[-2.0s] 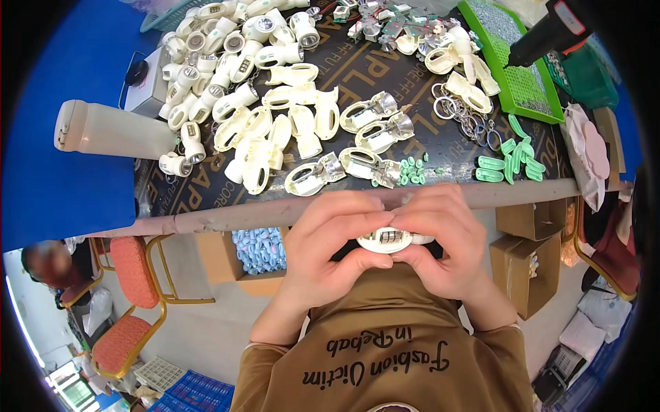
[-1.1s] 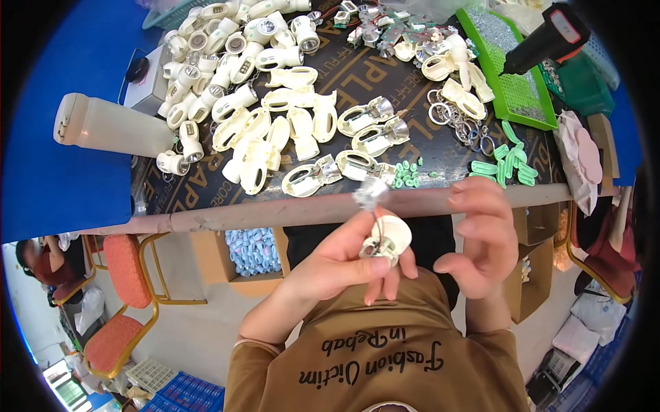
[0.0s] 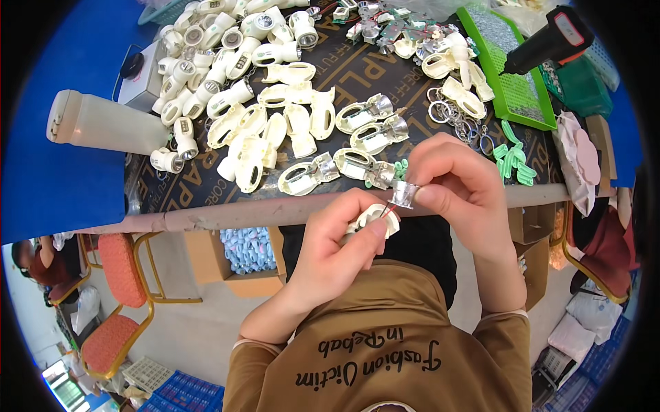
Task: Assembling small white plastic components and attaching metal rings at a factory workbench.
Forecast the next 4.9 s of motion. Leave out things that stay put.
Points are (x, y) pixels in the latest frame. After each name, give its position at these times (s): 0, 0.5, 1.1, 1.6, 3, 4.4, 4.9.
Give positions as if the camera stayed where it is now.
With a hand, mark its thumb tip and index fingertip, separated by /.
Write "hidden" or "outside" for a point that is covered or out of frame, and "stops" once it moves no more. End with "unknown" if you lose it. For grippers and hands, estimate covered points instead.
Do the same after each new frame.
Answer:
white plastic flashlight shell: (373, 221) (366, 214) (369, 220) (369, 220) (356, 99) stops
wired LED module with silver reflector: (396, 201) (386, 214) (377, 220) (377, 217) (366, 98) stops
white plastic flashlight shell: (461, 59) (461, 59) (461, 59) (461, 59) hidden (436, 205) (357, 214)
left hand: (382, 225)/(390, 221) (378, 221)/(376, 196) (383, 244)/(373, 200) (382, 235)/(374, 198) (374, 223)/(382, 210) (419, 252)/(407, 173) (348, 223)/(340, 160)
right hand: (416, 195)/(415, 184) (408, 216)/(411, 207) (411, 213)/(408, 207) (401, 219)/(402, 208) (422, 68)/(419, 58) (423, 220)/(444, 165) (419, 108)/(419, 101)

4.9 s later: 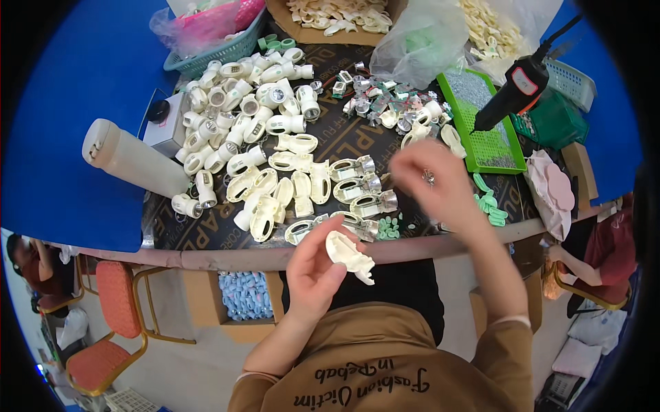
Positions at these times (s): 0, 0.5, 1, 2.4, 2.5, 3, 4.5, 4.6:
white plastic flashlight shell: (350, 256) (353, 257) (358, 255) (369, 250) (367, 250) (366, 249) (376, 272) (376, 273)
wired LED module with silver reflector: hidden hidden (420, 63) (377, 247) (376, 248) (375, 250) (370, 269) (372, 261)
left hand: (343, 266)/(338, 218) (348, 262)/(356, 218) (349, 260)/(356, 218) (369, 280)/(355, 232) (370, 282)/(353, 232) (370, 282)/(354, 232) (365, 259)/(395, 257) (366, 262)/(394, 257)
right hand: (400, 174)/(401, 168) (391, 100)/(381, 93) (431, 61)/(418, 49) (383, 257)/(379, 240) (383, 256)/(378, 240) (384, 255)/(382, 242) (384, 287)/(378, 272) (387, 285)/(382, 268)

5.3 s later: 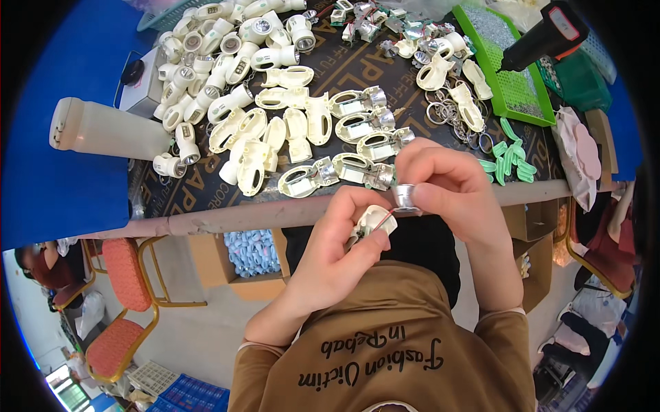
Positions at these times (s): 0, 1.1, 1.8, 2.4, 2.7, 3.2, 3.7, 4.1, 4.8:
white plastic flashlight shell: (372, 225) (369, 213) (367, 214) (369, 228) (376, 234) (386, 247) (354, 85) stops
wired LED module with silver reflector: (398, 204) (380, 214) (376, 213) (379, 226) (387, 232) (396, 242) (364, 83) stops
white plastic flashlight shell: (450, 45) (450, 45) (450, 45) (450, 45) (450, 45) (450, 45) (450, 45) (444, 84) (414, 196)
left hand: (383, 234)/(383, 210) (374, 228)/(368, 194) (381, 234)/(376, 195) (373, 250)/(383, 207) (384, 244)/(392, 212) (395, 257)/(372, 195) (365, 220)/(374, 217) (380, 225)/(382, 222) (399, 234)/(387, 173)
right hand: (413, 195)/(409, 194) (402, 212)/(402, 203) (401, 205)/(399, 196) (387, 234)/(405, 210) (405, 241)/(407, 204) (416, 230)/(411, 213) (376, 78)/(381, 70) (464, 52)/(445, 37) (427, 204)/(432, 194)

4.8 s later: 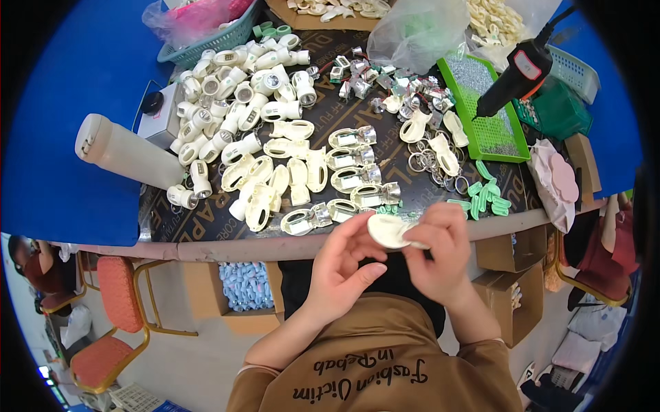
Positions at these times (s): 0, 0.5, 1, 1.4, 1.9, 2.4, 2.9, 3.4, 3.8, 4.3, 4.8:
white plastic flashlight shell: (395, 233) (358, 242) (364, 245) (367, 246) (367, 244) (386, 248) (415, 244) (418, 261) (398, 261) (386, 263) (389, 261)
wired LED module with silver reflector: hidden hidden (398, 88) (418, 62) (426, 48) (450, 148) (433, 230) (425, 238) (409, 249) (387, 254) (385, 252)
left hand: (383, 265)/(373, 215) (356, 251)/(347, 212) (363, 255)/(358, 217) (365, 256)/(360, 218) (361, 253)/(357, 215) (381, 265)/(374, 216) (406, 266)/(394, 211) (411, 281)/(404, 227) (396, 280)/(385, 236) (387, 281)/(372, 239) (386, 277)/(373, 237)
right hand: (408, 240)/(410, 231) (428, 145)/(424, 135) (406, 94)/(399, 84) (416, 66)/(412, 56) (430, 41)/(420, 33) (466, 146)/(441, 121) (442, 236)/(431, 219) (431, 246)/(433, 221) (416, 257)/(424, 240) (397, 258)/(399, 245) (395, 256)/(397, 246)

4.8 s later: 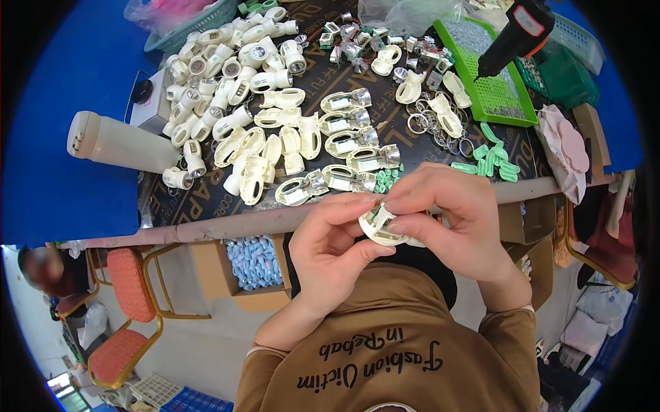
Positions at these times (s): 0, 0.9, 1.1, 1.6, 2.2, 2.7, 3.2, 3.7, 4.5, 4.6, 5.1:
white plastic flashlight shell: (389, 229) (383, 240) (383, 246) (388, 245) (384, 230) (377, 220) (379, 216) (377, 218) (386, 246) (386, 242) (350, 69)
wired LED module with silver reflector: (384, 218) (383, 237) (383, 243) (394, 216) (405, 208) (397, 214) (387, 215) (384, 216) (395, 242) (396, 237) (359, 68)
left hand: (387, 247)/(370, 202) (386, 253)/(371, 222) (387, 256)/(373, 229) (378, 253)/(405, 240) (384, 242)/(393, 219) (381, 216)/(390, 209) (383, 229)/(385, 201) (386, 234)/(381, 201) (391, 258)/(385, 223) (396, 257)/(382, 217) (380, 228)/(383, 220)
right hand: (396, 223)/(397, 211) (389, 245)/(393, 220) (389, 248)/(396, 225) (402, 268)/(401, 253) (418, 194)/(413, 196) (414, 218)/(412, 209) (407, 215)/(407, 209) (401, 216)/(403, 208) (397, 255)/(400, 224) (401, 246)/(397, 222) (369, 66)/(372, 57)

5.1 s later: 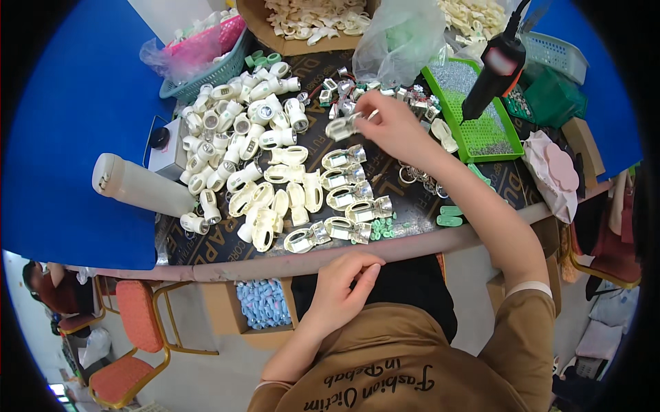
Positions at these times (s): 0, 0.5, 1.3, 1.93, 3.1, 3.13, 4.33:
white plastic flashlight shell: (377, 116) (376, 117) (381, 221) (355, 265) (354, 268) (354, 267) (375, 275)
wired LED module with silver reflector: hidden hidden hidden (402, 97) (431, 225) (427, 228) (388, 256)
left hand: (374, 270)/(377, 263) (369, 265)/(375, 255) (361, 259)/(365, 217) (338, 264)/(351, 228) (334, 270)/(349, 223) (334, 269)/(350, 222) (379, 294)/(355, 257)
right hand: (360, 123)/(363, 113) (381, 112)/(379, 107) (407, 238)/(409, 232) (412, 96)/(405, 92) (430, 232)/(433, 215) (429, 235)/(431, 219) (394, 264)/(391, 244)

